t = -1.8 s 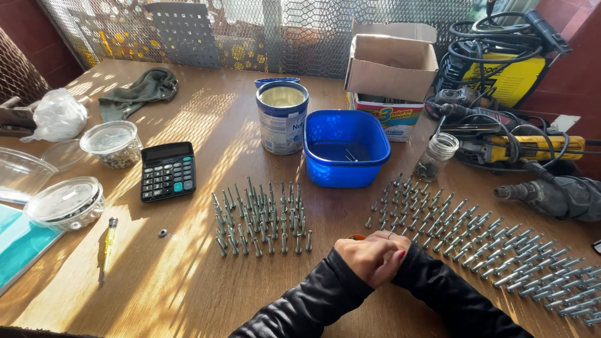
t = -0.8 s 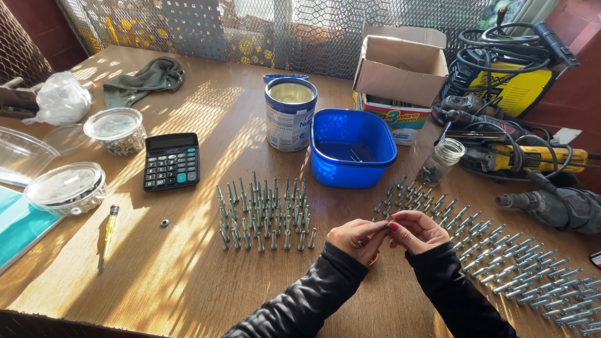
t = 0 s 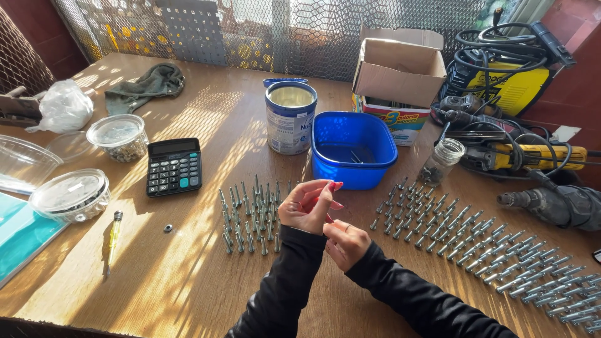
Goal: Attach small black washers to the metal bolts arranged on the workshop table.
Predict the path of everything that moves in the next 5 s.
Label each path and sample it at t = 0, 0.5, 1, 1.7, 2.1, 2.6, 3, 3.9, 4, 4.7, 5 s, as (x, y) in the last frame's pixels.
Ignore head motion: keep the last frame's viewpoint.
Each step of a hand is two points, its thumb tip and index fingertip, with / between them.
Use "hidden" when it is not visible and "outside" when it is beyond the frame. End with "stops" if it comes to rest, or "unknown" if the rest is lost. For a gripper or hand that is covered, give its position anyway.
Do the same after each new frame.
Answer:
silver metal bolt: hidden (374, 223) (385, 205) (384, 210) (385, 213) (383, 206) (383, 208) (384, 209) (382, 210) (385, 211) (381, 213)
small black washer: hidden hidden (362, 202) (373, 206) (373, 210) (365, 206) stops
left hand: (329, 186)/(331, 186) (353, 195)/(350, 191) (364, 211)/(362, 197) (369, 213)/(371, 204) (377, 219)/(372, 203) (367, 214)/(363, 198) (368, 215)/(365, 200) (367, 215)/(364, 201) stops
right hand: (331, 237)/(325, 236) (383, 205)/(381, 192) (383, 220)/(387, 193) (397, 215)/(392, 210) (396, 213)/(400, 208) (403, 208)/(390, 200) (403, 210)/(401, 201) (396, 213)/(396, 206) (399, 211)/(396, 207) (397, 214)/(397, 205) (395, 215)/(392, 210)

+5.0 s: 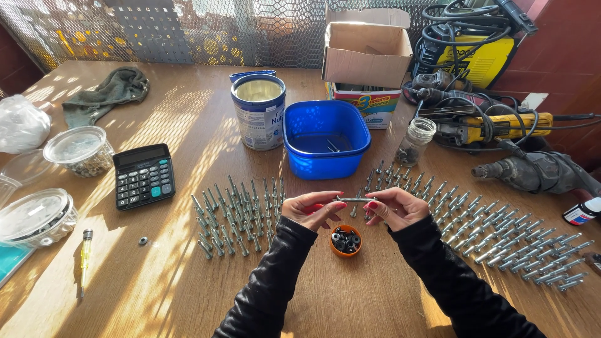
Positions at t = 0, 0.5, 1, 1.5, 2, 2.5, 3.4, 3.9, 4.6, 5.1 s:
right hand: (370, 200)/(367, 196) (370, 200)/(370, 188) (380, 194)/(375, 215) (370, 202)/(366, 200) (368, 204)/(366, 195) (366, 204)/(367, 190) (370, 202)/(368, 197) (365, 210)/(368, 193) (369, 207)/(369, 194) (377, 197)/(372, 218)

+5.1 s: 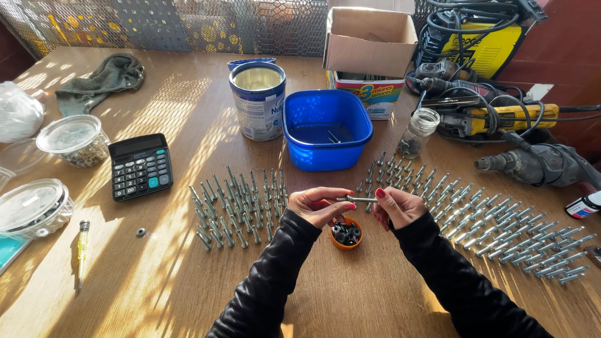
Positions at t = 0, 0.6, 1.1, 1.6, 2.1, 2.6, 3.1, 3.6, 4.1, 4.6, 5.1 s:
right hand: (380, 188)/(374, 210) (376, 194)/(370, 198) (369, 200)/(370, 192) (379, 193)/(372, 209) (372, 196)/(367, 192) (373, 194)/(365, 189) (375, 192)/(369, 206) (368, 201)/(368, 191) (379, 190)/(370, 212) (372, 196)/(367, 198) (368, 199)/(369, 191)

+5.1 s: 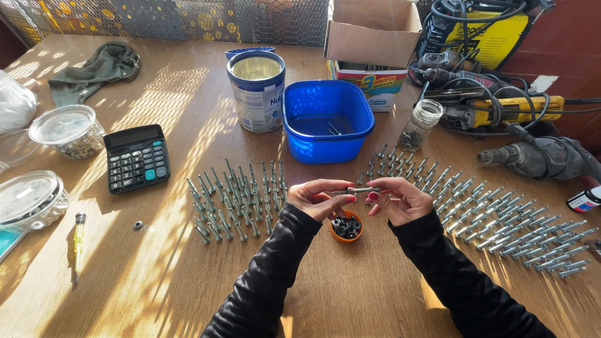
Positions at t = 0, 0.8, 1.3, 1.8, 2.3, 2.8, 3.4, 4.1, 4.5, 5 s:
right hand: (370, 192)/(371, 184) (370, 194)/(370, 186) (376, 189)/(368, 198) (376, 189)/(370, 195) (368, 194)/(369, 185) (378, 187)/(370, 202) (375, 192)/(370, 198) (375, 192)/(370, 199) (369, 193)/(367, 186) (376, 190)/(370, 205)

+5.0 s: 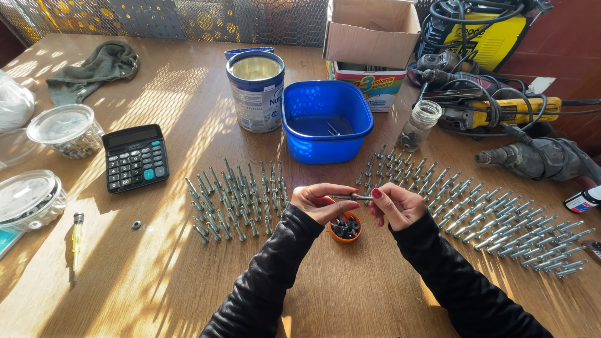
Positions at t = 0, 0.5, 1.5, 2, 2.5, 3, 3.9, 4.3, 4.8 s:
right hand: (375, 190)/(370, 206) (370, 194)/(370, 186) (373, 194)/(368, 201) (366, 198)/(368, 188) (375, 190)/(371, 213) (368, 197)/(367, 191) (362, 203)/(368, 190) (372, 193)/(368, 199) (363, 199)/(364, 190)

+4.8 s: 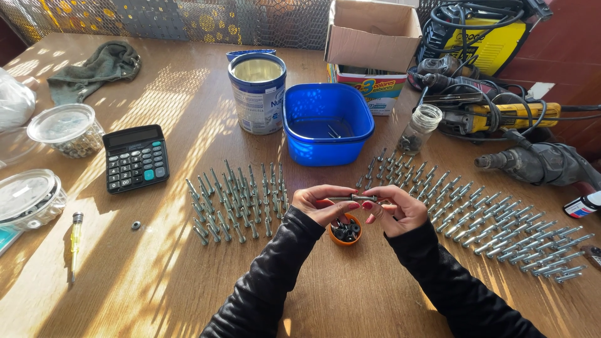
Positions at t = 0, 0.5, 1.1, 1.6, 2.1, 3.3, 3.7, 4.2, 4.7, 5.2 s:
silver metal bolt: (353, 198) (355, 202) (355, 205) (365, 203) (360, 190) (361, 194) (360, 194) (358, 191) (358, 193) (365, 199)
small black washer: (354, 197) (358, 202) (359, 204) (361, 205) (357, 199) (360, 202) (360, 203) (358, 200) (358, 202) (363, 206)
left hand: (356, 207)/(352, 191) (360, 211)/(357, 195) (361, 213)/(357, 196) (368, 217)/(364, 199) (360, 205)/(359, 194) (363, 207)/(362, 195) (365, 212)/(360, 197) (371, 211)/(365, 194) (366, 211)/(362, 198) (368, 216)/(362, 202)
right hand: (364, 203)/(365, 194) (376, 193)/(377, 226) (374, 195)/(373, 218) (376, 196)/(374, 214) (359, 209)/(349, 202) (351, 217)/(354, 212) (350, 215)/(355, 208) (356, 210)/(350, 204) (349, 213)/(350, 209) (347, 218)/(357, 215)

